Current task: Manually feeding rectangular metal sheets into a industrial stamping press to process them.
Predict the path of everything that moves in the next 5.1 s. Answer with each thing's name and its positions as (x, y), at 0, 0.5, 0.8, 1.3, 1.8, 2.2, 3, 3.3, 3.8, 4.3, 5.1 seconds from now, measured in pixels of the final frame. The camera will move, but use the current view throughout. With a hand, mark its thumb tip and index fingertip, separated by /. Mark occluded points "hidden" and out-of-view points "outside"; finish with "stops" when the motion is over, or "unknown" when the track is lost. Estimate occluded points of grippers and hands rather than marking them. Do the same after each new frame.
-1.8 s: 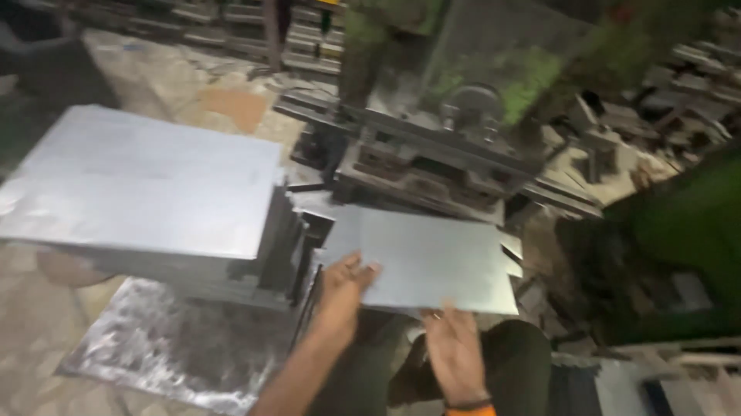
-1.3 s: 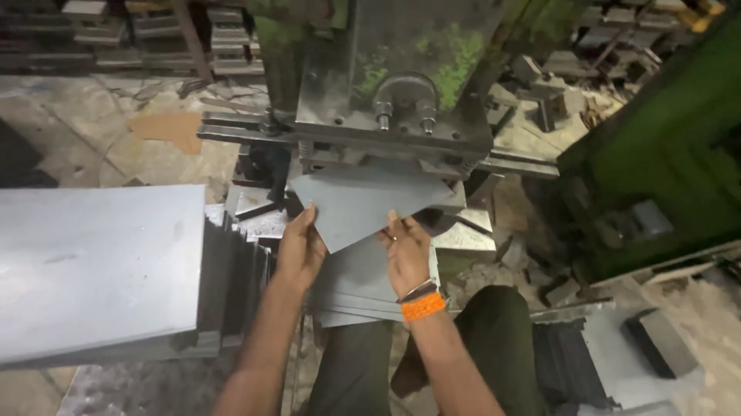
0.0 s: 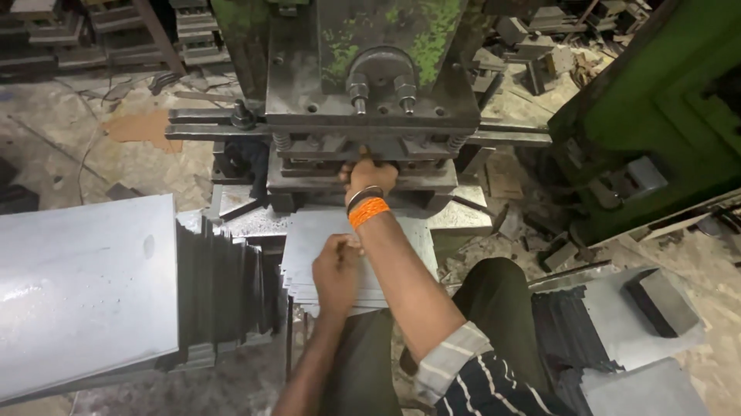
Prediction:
grey rectangular metal sheet: (373, 151) (372, 146) (370, 145) (371, 150) (374, 150) (357, 224) (342, 239) stops
grey rectangular metal sheet: (75, 295) (75, 295) (75, 295) (75, 295) (75, 295) (75, 295) (235, 227) (389, 245) (371, 200) (374, 174) (386, 147)
left hand: (352, 243)/(357, 240) (364, 248)/(365, 244) (364, 249)/(365, 248) (345, 239)/(352, 242) (337, 247)/(346, 243) (138, 187)/(122, 171) (85, 227)/outside (323, 291)/(293, 257) (317, 224)/(304, 207) (331, 228)/(340, 222) (362, 248)/(368, 247)
right hand: (366, 147)/(360, 158) (365, 165)/(357, 171) (365, 162)/(357, 172) (363, 166)/(356, 175) (369, 162)/(369, 170) (370, 261)/(375, 293) (320, 251)/(318, 250) (466, 249)/(452, 245) (392, 245)/(394, 234) (380, 188)/(374, 199) (370, 152)/(372, 158)

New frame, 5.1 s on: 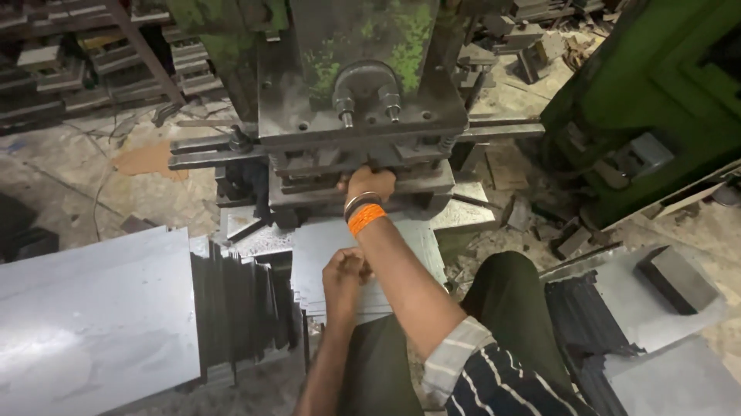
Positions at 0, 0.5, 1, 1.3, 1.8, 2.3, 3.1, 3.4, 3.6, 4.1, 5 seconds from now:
grey rectangular metal sheet: (373, 157) (374, 157) (365, 160) (363, 166) (359, 166) (357, 309) stops
grey rectangular metal sheet: (87, 324) (87, 324) (87, 324) (87, 324) (87, 324) (41, 315) (396, 234) (378, 226) (379, 223) (363, 172) (363, 160)
left hand: (358, 257)/(364, 255) (362, 255)/(368, 252) (361, 266)/(366, 259) (368, 275)/(366, 260) (350, 280)/(352, 266) (118, 283)/(34, 280) (333, 259)/(320, 227) (312, 235)/(305, 218) (310, 224)/(305, 210) (303, 223)/(324, 224) (356, 254)/(362, 252)
right hand: (359, 164)/(361, 169) (366, 171)/(364, 186) (365, 177)/(359, 187) (364, 174)/(357, 186) (367, 176)/(363, 177) (308, 280)/(307, 309) (510, 266)/(472, 279) (394, 272)/(381, 245) (388, 267)/(398, 259) (370, 176)/(361, 189) (362, 172)/(361, 182)

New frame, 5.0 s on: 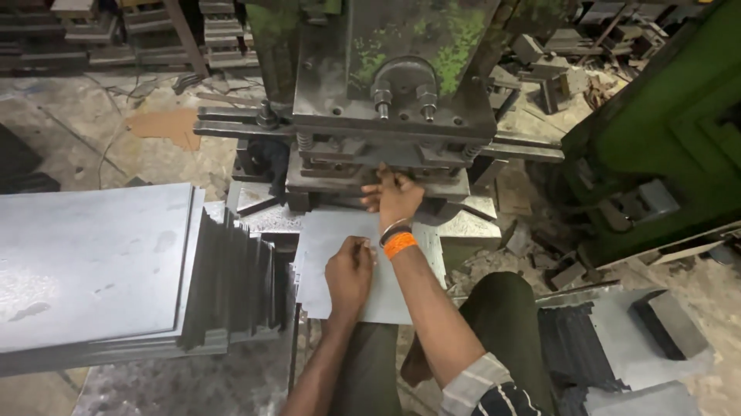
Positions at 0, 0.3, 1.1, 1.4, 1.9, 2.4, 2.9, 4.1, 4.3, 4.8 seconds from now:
grey rectangular metal sheet: (388, 156) (388, 155) (389, 161) (392, 171) (345, 275) (385, 259) stops
grey rectangular metal sheet: (83, 266) (83, 266) (83, 266) (83, 266) (83, 266) (175, 257) (374, 249) (390, 160) stops
left hand: (365, 247)/(370, 247) (366, 247)/(368, 246) (361, 239)/(365, 238) (352, 274)/(355, 267) (157, 250)/(127, 220) (182, 240)/(147, 218) (301, 279)/(282, 228) (362, 245)/(369, 241) (364, 247)/(370, 244) (364, 258)/(371, 249)
right hand: (382, 168)/(378, 178) (383, 171)/(378, 180) (387, 170)/(387, 174) (394, 183)/(388, 181) (340, 299)/(342, 327) (245, 262)/(236, 266) (450, 261)/(435, 259) (393, 173)/(384, 171) (387, 162)/(378, 175) (387, 169)/(379, 180)

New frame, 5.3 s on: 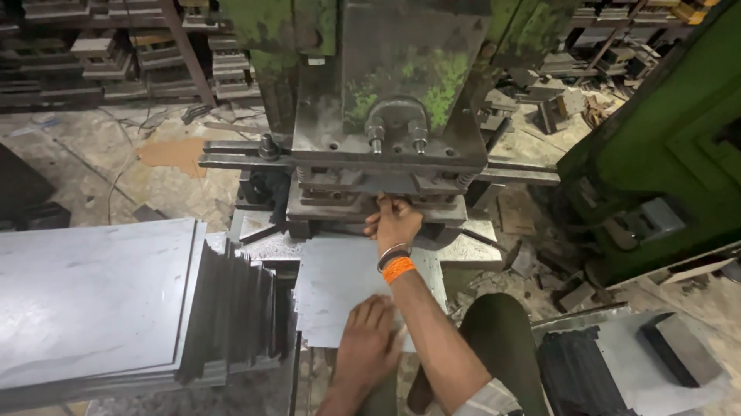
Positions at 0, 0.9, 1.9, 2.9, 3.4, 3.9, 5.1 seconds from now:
grey rectangular metal sheet: (388, 185) (367, 235) (355, 305) stops
grey rectangular metal sheet: (87, 300) (87, 300) (308, 244) (379, 185) stops
left hand: (402, 332)/(395, 305) (366, 315)/(363, 299) (209, 301)/(131, 264) (304, 230)/(330, 219) (360, 261)/(366, 260) (353, 263)/(364, 253) (351, 254)/(359, 252)
right hand: (385, 197)/(379, 208) (371, 284)/(371, 300) (379, 289)/(401, 301) (371, 202)/(375, 197) (376, 196)/(376, 192) (371, 195)/(368, 203) (376, 189)/(373, 189)

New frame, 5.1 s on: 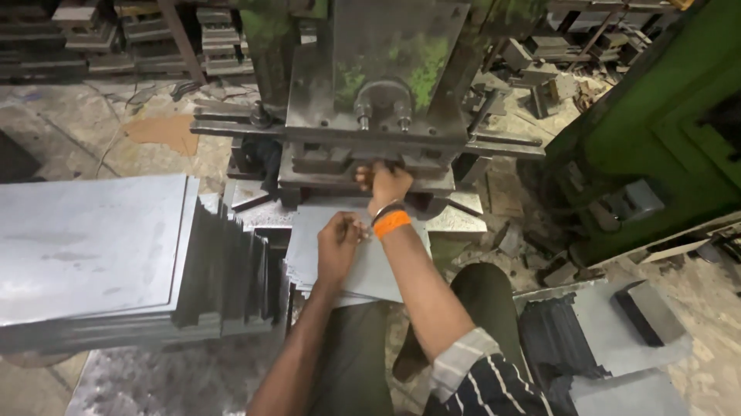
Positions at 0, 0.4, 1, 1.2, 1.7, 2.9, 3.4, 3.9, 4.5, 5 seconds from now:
grey rectangular metal sheet: (380, 158) (371, 212) (333, 278) stops
grey rectangular metal sheet: (83, 248) (83, 248) (83, 248) (52, 250) (72, 244) (43, 261) (158, 244) (349, 232) (366, 189) (367, 182)
left hand: (355, 222)/(363, 221) (337, 209)/(341, 209) (107, 201)/(35, 184) (150, 203)/(89, 189) outside outside (136, 194)/(67, 184) (295, 240)/(292, 222) (292, 186)/(316, 192) (285, 224)/(320, 216)
right hand: (379, 163)/(376, 163) (375, 250)/(370, 259) (237, 233)/(237, 234) (192, 258)/(191, 249) (172, 247)/(184, 255) (175, 240)/(195, 251) (232, 224)/(235, 223) (415, 220)/(412, 225) (372, 208)/(376, 209) (379, 204)/(384, 207)

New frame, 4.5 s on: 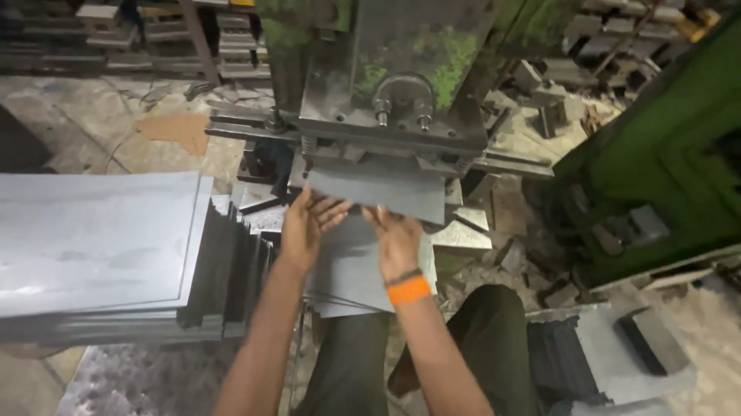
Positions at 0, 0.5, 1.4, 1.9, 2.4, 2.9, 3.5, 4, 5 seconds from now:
grey rectangular metal sheet: (377, 188) (378, 182) (386, 154) (383, 149) (384, 155) (363, 202) (336, 269) stops
grey rectangular metal sheet: (87, 243) (87, 243) (87, 243) (87, 243) (87, 243) (87, 243) (102, 226) (82, 202) (373, 210)
left hand: (306, 181)/(327, 190) (296, 219)/(329, 214) (326, 212)/(341, 210) (338, 215)/(351, 216) (342, 214)/(353, 217) (316, 204)/(325, 214) outside outside (290, 195)/(295, 196)
right hand: (382, 208)/(385, 209) (388, 204)/(393, 207) (382, 167)/(382, 171) (381, 164)/(378, 173) (384, 167)/(383, 168) (368, 235)/(362, 247) (176, 263)/(154, 233) (144, 270)/(143, 238) (369, 226)/(360, 240)

